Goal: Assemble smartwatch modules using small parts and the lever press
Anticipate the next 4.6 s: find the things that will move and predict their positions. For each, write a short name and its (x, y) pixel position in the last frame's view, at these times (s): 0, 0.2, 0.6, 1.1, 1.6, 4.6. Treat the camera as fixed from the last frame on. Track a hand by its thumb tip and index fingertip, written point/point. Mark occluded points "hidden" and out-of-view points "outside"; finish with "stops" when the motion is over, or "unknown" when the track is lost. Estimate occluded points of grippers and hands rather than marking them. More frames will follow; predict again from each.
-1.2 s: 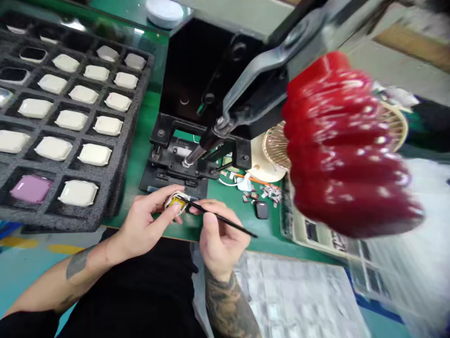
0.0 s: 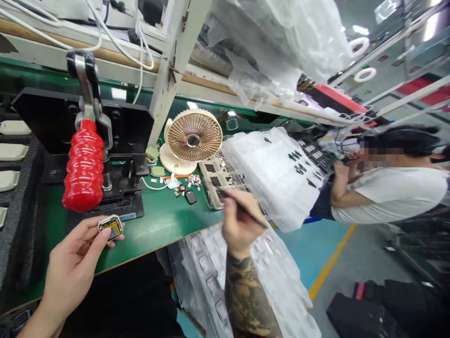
black tweezers: (245, 208) (169, 214) (166, 213) stops
left hand: (111, 228)/(109, 219) (113, 233)/(109, 223) (116, 237)/(114, 225) (115, 239)/(112, 227) (114, 240)/(112, 226) unknown
right hand: (225, 196)/(224, 189) (171, 222)/(160, 216) (210, 185)/(204, 181) (229, 168)/(225, 163) (223, 168)/(218, 160) (250, 248)/(253, 240)

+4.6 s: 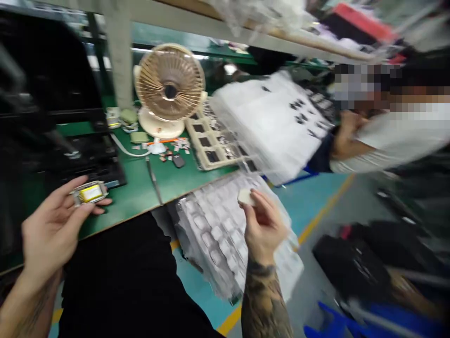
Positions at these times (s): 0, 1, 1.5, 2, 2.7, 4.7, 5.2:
black tweezers: (153, 180) (153, 180) (153, 180) (153, 180) (153, 180) (145, 175) (126, 192)
smartwatch module with yellow battery: hidden (92, 198) (91, 199) (82, 208) (74, 207) hidden hidden
cream watch back cover: (245, 197) (91, 196) (91, 198) (82, 207) (73, 206) hidden hidden
cream smartwatch body: hidden hidden hidden (51, 164) (86, 171) hidden hidden
right hand: (241, 200)/(246, 193) (96, 193)/(89, 192) unknown

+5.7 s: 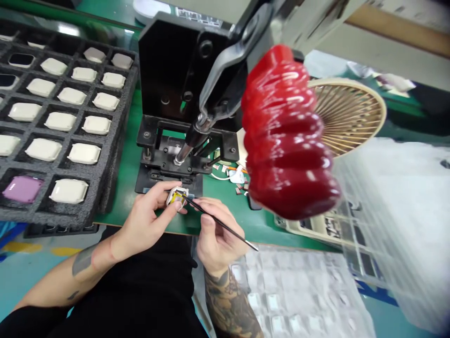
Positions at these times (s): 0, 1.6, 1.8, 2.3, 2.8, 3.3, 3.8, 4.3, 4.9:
black tweezers: (218, 222) (407, 266) (226, 223) (223, 211) stops
smartwatch module with yellow battery: (177, 197) (170, 200) (170, 203) (173, 206) (178, 207) (182, 219) (176, 213) (172, 208) (169, 206)
tiny watch component: hidden hidden hidden hidden (358, 184) (196, 201) (184, 210) hidden hidden
left hand: (181, 203)/(182, 185) (175, 205)/(174, 195) (176, 208)/(174, 197) (179, 212)/(176, 195) (179, 215)/(178, 200) (184, 224)/(192, 221) (184, 218)/(189, 213) (179, 210)/(181, 212) (175, 212)/(175, 193)
right hand: (203, 213)/(199, 206) (374, 231)/(375, 215) (228, 219)/(218, 205) (339, 208)/(326, 206) (362, 197)/(342, 180) (200, 207)/(200, 207) (185, 213)/(187, 214) (178, 218)/(174, 200) (253, 260)/(253, 248)

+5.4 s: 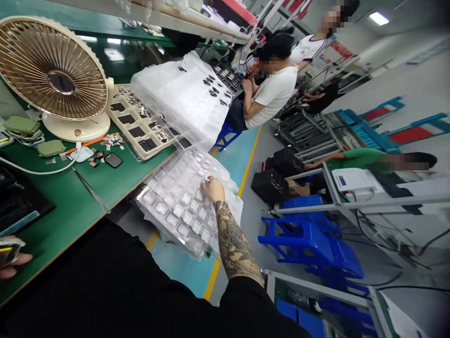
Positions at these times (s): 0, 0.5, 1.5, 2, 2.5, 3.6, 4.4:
smartwatch module with yellow battery: outside (9, 241) outside outside outside outside outside
cream watch back cover: (207, 180) (185, 176) outside outside outside outside outside
right hand: (201, 182)/(207, 179) (184, 176)/(182, 171) (14, 234)/outside (5, 232)/outside outside unknown

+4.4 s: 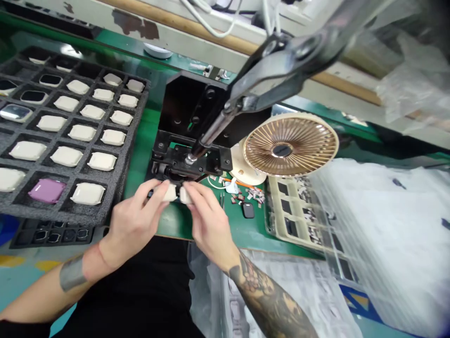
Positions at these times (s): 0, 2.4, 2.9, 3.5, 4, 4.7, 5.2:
black tweezers: (222, 199) (252, 230) (202, 217) (210, 229) (214, 217) (211, 222) (300, 247)
smartwatch module with yellow battery: hidden (156, 238) (174, 196) (176, 206) (177, 208) (176, 208) (175, 202)
left hand: (164, 200)/(171, 183) (155, 222)/(164, 207) (174, 200)/(177, 183) (181, 209)/(181, 197) (180, 213)/(182, 199) (180, 213)/(181, 197) (179, 204)/(179, 192)
right hand: (194, 202)/(183, 181) (240, 224)/(243, 211) (191, 217)/(200, 205) (192, 218)/(195, 215) (193, 214)/(197, 211) (193, 216)/(195, 212) (306, 248)/(290, 247)

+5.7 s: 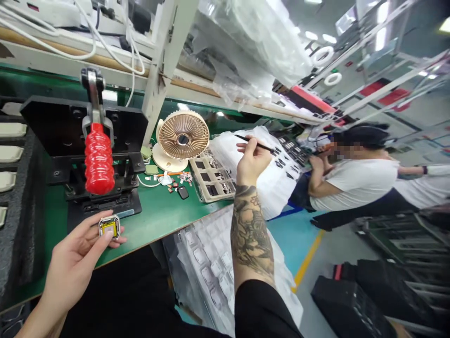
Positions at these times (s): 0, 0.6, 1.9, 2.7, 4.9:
black tweezers: (257, 144) (156, 211) (152, 206) stops
smartwatch module with yellow battery: (109, 227) (112, 230) (125, 232) (119, 233) (112, 228)
tiny watch component: hidden hidden (172, 207) (125, 227) hidden
left hand: (112, 227)/(111, 211) (118, 230)/(114, 214) (124, 235)/(128, 230) (124, 235)/(127, 235) (115, 238)/(105, 216)
right hand: (252, 137)/(244, 139) (153, 234)/(154, 209) (174, 208)/(170, 206) (127, 227)/(122, 225) (236, 256)/(226, 247)

